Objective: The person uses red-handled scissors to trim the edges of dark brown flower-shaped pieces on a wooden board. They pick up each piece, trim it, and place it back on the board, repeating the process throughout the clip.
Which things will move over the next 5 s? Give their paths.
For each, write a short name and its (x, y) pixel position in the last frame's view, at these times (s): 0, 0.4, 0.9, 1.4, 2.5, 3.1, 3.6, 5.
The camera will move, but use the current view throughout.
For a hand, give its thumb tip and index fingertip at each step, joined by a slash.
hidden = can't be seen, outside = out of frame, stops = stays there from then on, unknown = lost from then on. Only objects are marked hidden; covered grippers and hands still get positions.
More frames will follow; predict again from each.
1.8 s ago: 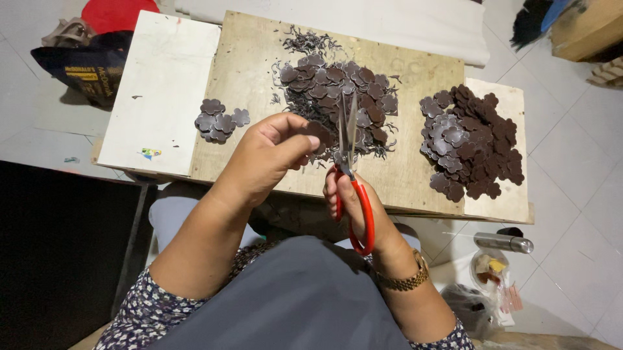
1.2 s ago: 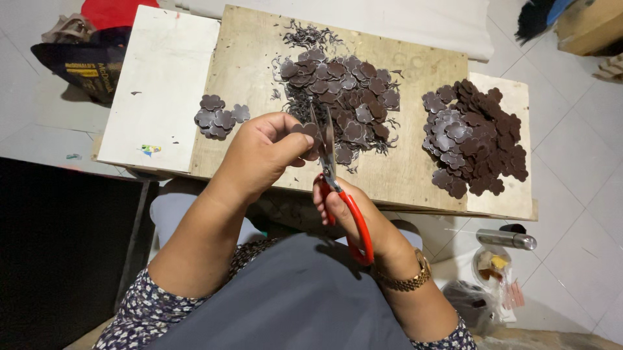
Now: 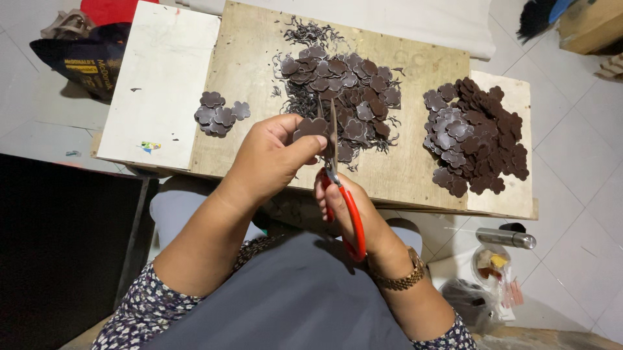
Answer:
red-handled scissors: (332, 173) (334, 173) (334, 174) (335, 173) (331, 174) (335, 173) (336, 175) (344, 178)
dark brown flower-shaped piece: (311, 133) (311, 133) (315, 129) (314, 125) (312, 130) (317, 128) (321, 134) (333, 150)
left hand: (322, 139)/(325, 140) (320, 141)/(322, 143) (319, 140)/(321, 141) (316, 133)/(323, 138) (314, 138)/(319, 142) (318, 134)/(316, 133) (324, 141)/(321, 139) (333, 153)/(329, 152)
right hand: (332, 188)/(320, 199) (334, 185)/(323, 198) (339, 193)/(322, 201) (339, 188)/(326, 200) (338, 187)/(327, 207) (342, 187)/(327, 203) (343, 197)/(322, 200) (352, 191)/(321, 195)

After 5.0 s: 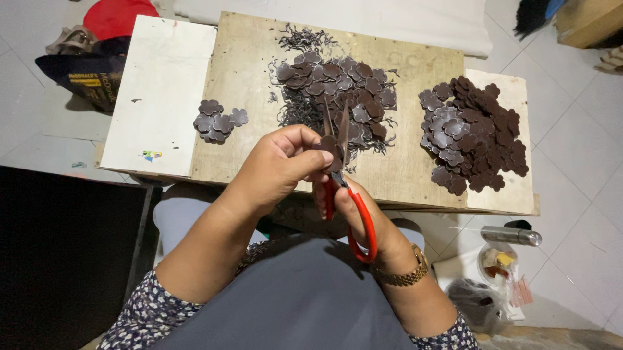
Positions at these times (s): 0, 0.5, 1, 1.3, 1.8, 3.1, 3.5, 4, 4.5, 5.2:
red-handled scissors: (338, 179) (337, 176) (335, 172) (334, 174) (336, 170) (328, 170) (342, 164) (339, 168) (358, 160) (372, 131)
dark brown flower-shaped piece: (327, 152) (324, 151) (324, 147) (322, 144) (320, 139) (306, 137) (306, 134) (223, 126) (223, 123) (223, 119)
left hand: (327, 154)/(323, 154) (320, 152)/(318, 152) (319, 146)/(317, 145) (316, 138)/(318, 141) (316, 134)/(317, 135) (305, 137)/(307, 130) (304, 140)/(307, 126) (228, 120)/(220, 110) (257, 115)/(215, 84) (334, 152)/(299, 95)
right hand: (345, 191)/(317, 196) (344, 189)/(325, 201) (338, 182)/(326, 198) (338, 187)/(320, 200) (339, 177)/(327, 201) (329, 180)/(325, 201) (333, 171)/(330, 189) (328, 182)/(344, 189) (350, 167)/(369, 162) (355, 132)/(380, 130)

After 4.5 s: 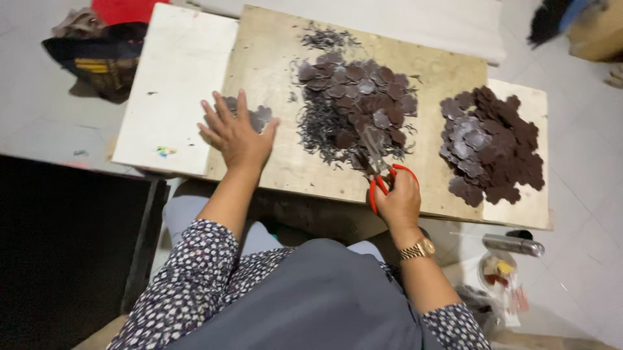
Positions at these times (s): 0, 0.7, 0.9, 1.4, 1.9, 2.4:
red-handled scissors: (380, 167) (396, 139) (396, 136) (400, 130) (398, 123) (389, 117)
left hand: (281, 117)/(239, 82) (357, 159)/(325, 99) (366, 148)/(336, 91) (383, 142)/(385, 117) (386, 139)/(386, 115) (383, 129)/(380, 115)
right hand: (370, 174)/(391, 171) (379, 139)/(405, 138) (381, 135)/(405, 133) (386, 129)/(409, 125) (396, 134)/(414, 115) (398, 137)/(412, 117)

